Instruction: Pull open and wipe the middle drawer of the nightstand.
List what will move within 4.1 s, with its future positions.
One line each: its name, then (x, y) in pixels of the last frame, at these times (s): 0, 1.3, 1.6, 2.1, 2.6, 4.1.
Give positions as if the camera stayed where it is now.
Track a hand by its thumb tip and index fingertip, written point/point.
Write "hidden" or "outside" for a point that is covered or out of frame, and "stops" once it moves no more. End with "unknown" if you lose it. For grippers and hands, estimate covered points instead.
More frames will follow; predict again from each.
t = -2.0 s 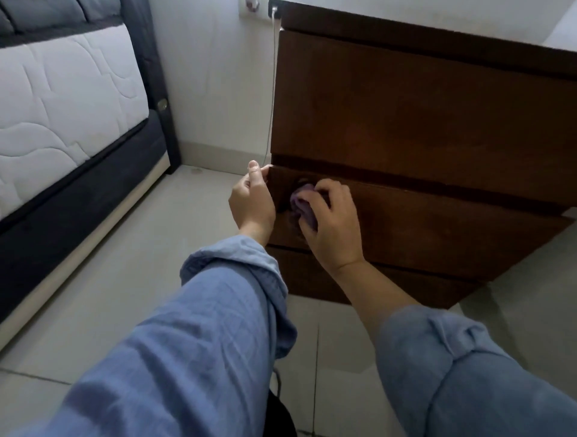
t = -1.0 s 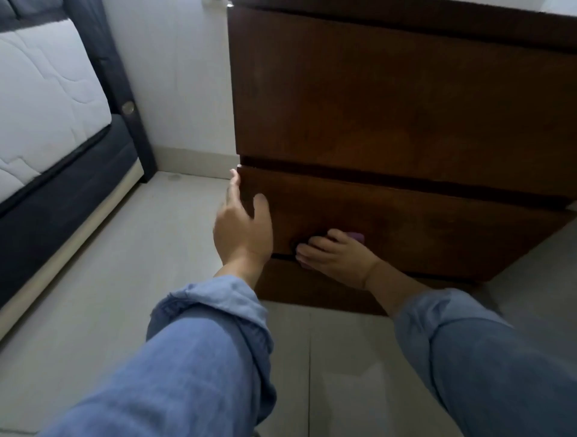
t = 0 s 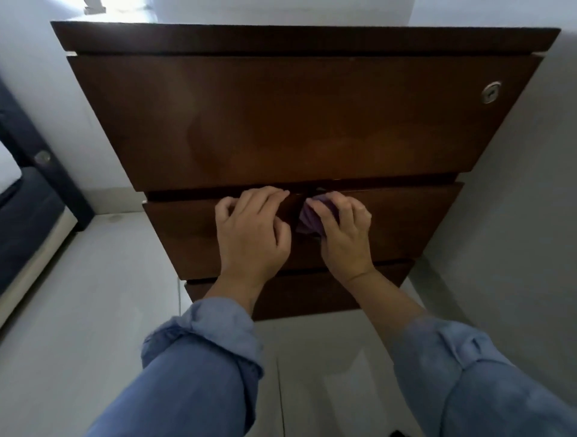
purple cloth: (314, 216) (319, 247) (322, 236) (363, 203) (398, 212) (425, 271)
left hand: (278, 217)/(285, 192) (301, 222)/(316, 189) (302, 222)/(315, 188) (308, 221)/(317, 188) (335, 226)/(334, 190) (328, 255)/(340, 221)
right hand: (326, 222)/(317, 198) (323, 268)/(319, 234) (325, 263)/(322, 225) (365, 211)/(384, 190) (397, 215)/(413, 200) (440, 254)/(428, 261)

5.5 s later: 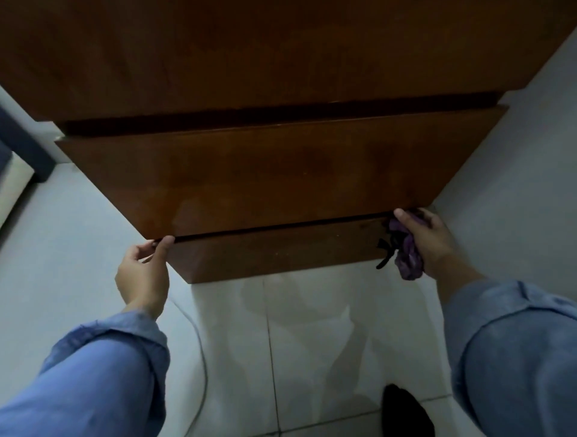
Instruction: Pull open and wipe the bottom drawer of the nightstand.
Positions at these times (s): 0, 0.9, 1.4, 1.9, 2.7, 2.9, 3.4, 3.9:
purple cloth: (406, 248) (406, 230) (399, 227) (308, 245) (167, 267) (170, 290) (282, 318) (393, 281)
brown wooden drawer: (284, 249) (286, 269) (293, 266) (286, 268) (291, 265) (304, 265) stops
left hand: (167, 234)/(159, 241) (165, 249)/(157, 257) (153, 250)/(160, 259) (137, 252)/(161, 254) (133, 256)/(164, 255) (159, 274)/(171, 277) (261, 283)/(267, 268) (285, 264)/(258, 257)
right hand: (394, 208)/(403, 210) (387, 216)/(407, 208) (385, 258)/(400, 217) (302, 281)/(306, 230) (180, 302)/(152, 257) (177, 322)/(155, 271) (277, 310)/(282, 300) (420, 267)/(399, 263)

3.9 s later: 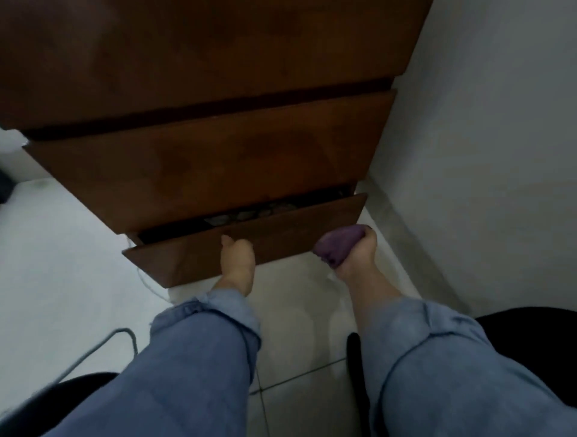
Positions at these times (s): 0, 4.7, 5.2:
purple cloth: (338, 244) (173, 264) (183, 304)
left hand: (246, 242)/(223, 241) (113, 255)/(134, 241) (147, 282)/(156, 288)
right hand: (356, 227)/(343, 229) (186, 258)/(196, 261) (170, 299)/(180, 293)

